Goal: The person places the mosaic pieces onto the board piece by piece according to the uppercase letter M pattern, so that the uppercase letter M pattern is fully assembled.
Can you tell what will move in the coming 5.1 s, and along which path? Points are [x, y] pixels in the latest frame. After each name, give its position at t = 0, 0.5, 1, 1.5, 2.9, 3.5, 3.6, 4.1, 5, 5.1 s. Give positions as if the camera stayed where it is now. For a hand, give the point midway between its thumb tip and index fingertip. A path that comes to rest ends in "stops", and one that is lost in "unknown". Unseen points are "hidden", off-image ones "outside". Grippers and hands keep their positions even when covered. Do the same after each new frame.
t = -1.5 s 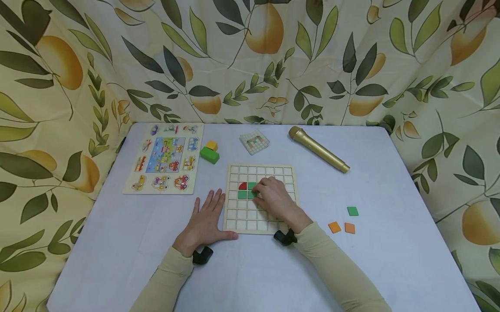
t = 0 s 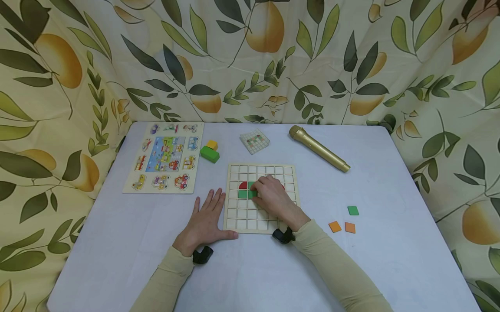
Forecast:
right hand: [261, 195] [261, 195] [262, 194] [269, 192] [271, 194] [291, 193] [296, 193] [330, 197] [355, 203] [356, 204]

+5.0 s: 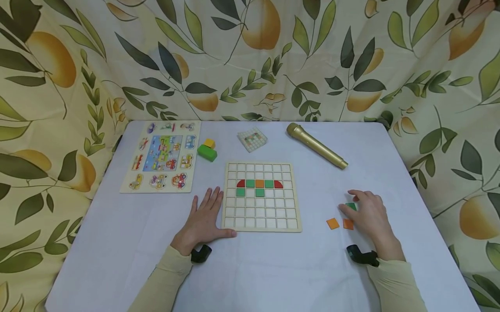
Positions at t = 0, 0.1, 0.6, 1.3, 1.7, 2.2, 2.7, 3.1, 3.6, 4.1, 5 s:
green square mosaic tile: [351, 206] [351, 206] [351, 206] [353, 206] [352, 206] [349, 201] [337, 195] [320, 189] [301, 187] [289, 187] [281, 190]
right hand: [353, 200] [354, 201] [357, 204] [359, 208] [359, 208] [355, 203] [345, 196] [328, 191] [309, 188] [295, 188] [287, 193]

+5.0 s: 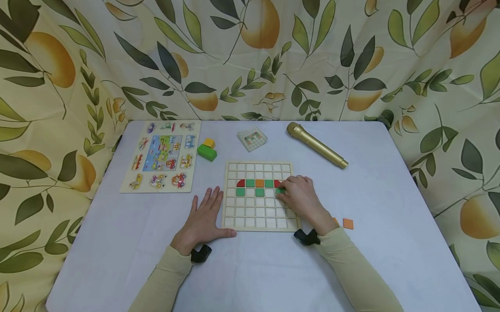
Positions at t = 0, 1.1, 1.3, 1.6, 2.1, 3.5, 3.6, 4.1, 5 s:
orange square mosaic tile: [336, 221] [336, 221] [336, 221] [336, 221] [336, 221] [333, 223] [333, 222] [332, 220] [318, 207]
right hand: [287, 192] [290, 192] [297, 192] [313, 192] [331, 197] [343, 224] [344, 224] [343, 223] [328, 208]

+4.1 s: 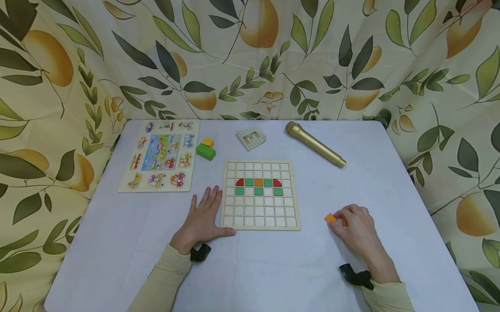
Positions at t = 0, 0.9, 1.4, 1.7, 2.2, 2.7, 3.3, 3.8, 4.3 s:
orange square mosaic tile: [330, 218] [316, 206] [301, 199] [292, 195] [278, 194] [254, 198] [243, 198] stops
right hand: [341, 221] [326, 207] [310, 200] [301, 197] [286, 195] [263, 197] [251, 199] stops

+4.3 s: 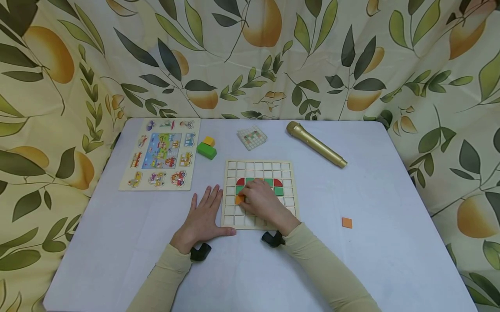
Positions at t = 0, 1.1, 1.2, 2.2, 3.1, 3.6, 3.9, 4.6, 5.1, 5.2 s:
right hand: [249, 199] [260, 198] [264, 197] [308, 196] [351, 212] [354, 219] [354, 220] [359, 222] stops

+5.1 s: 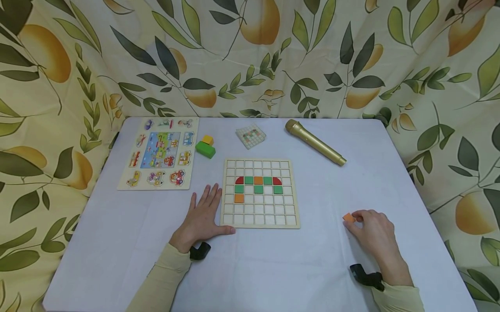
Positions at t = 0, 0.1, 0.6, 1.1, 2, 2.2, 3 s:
orange square mosaic tile: [348, 218] [348, 218] [344, 215] [327, 204] [291, 196] [286, 197] hidden
right hand: [358, 220] [358, 220] [354, 215] [336, 204] [300, 197] [294, 197] unknown

